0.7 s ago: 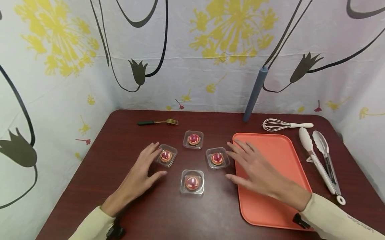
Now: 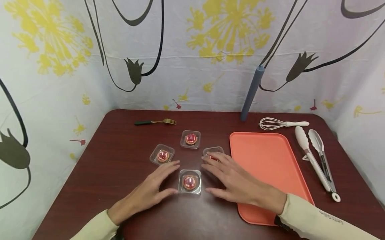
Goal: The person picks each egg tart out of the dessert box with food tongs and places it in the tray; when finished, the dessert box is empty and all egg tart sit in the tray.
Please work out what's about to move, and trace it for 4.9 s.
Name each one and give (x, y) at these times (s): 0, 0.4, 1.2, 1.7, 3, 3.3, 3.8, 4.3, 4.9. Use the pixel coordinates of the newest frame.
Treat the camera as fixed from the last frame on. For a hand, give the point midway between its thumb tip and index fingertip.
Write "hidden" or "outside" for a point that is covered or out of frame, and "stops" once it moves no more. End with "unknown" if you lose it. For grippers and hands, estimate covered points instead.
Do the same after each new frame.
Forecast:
clear plastic dome lid: (190, 181) (190, 181) (190, 176) (191, 172) (191, 168) (191, 169) (191, 167) (191, 164) (188, 162)
clear box base with egg tart: (190, 183) (190, 183) (190, 178) (191, 173) (191, 170) stops
left hand: (182, 178) (186, 183) (188, 176) (188, 172) unknown
right hand: (207, 176) (202, 182) (198, 180) (196, 175) (197, 171) (197, 170) (197, 168) (198, 163) (199, 167)

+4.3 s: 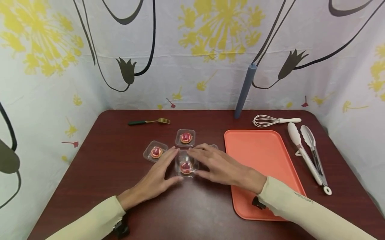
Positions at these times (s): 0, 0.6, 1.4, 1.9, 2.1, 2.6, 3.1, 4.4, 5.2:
clear plastic dome lid: (186, 163) (183, 160) (186, 152) (191, 164) (196, 169) (204, 179) (207, 184) stops
left hand: (184, 164) (179, 157) (182, 153) (186, 161) (190, 167) (197, 171) (201, 177) (196, 168) (201, 155)
right hand: (194, 162) (194, 165) (199, 156) (207, 158) (209, 161) (215, 171) (216, 175) (221, 169) (225, 158)

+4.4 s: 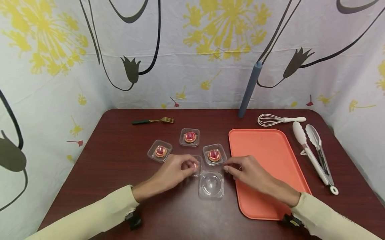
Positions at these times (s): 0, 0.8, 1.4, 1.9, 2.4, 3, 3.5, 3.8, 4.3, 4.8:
left hand: (201, 167) (206, 155) (210, 154) (212, 154) stops
right hand: (226, 168) (230, 157) (225, 157) (223, 156) (224, 154) (224, 153) (224, 154) (224, 154) (225, 154) (225, 151)

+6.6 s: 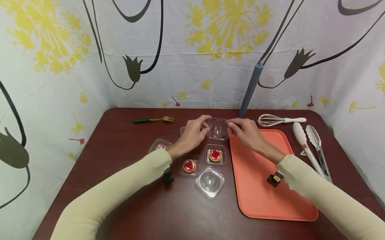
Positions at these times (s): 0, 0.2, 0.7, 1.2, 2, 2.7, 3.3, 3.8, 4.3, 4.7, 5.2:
left hand: (214, 123) (215, 123) (214, 127) (213, 129) (211, 125) (182, 130) (159, 145) (157, 150) (162, 150) stops
right hand: (230, 123) (230, 124) (229, 128) (228, 130) (230, 126) (212, 133) (187, 144) (174, 149) (169, 150) (168, 152) (166, 152)

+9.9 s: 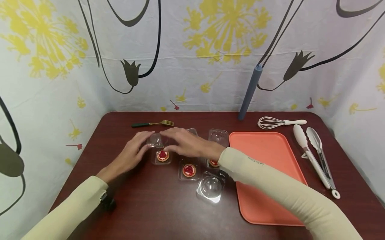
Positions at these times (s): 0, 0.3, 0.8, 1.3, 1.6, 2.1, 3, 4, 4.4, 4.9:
clear plastic dome lid: (155, 141) (156, 135) (157, 132) (159, 133) stops
left hand: (156, 139) (154, 131) (154, 129) (155, 132) (155, 133) (156, 136) (156, 136) (174, 134) (184, 137) (187, 137)
right hand: (165, 141) (164, 135) (167, 129) (168, 126) (169, 126) (169, 128) (169, 128) (184, 131) (188, 137) (192, 139)

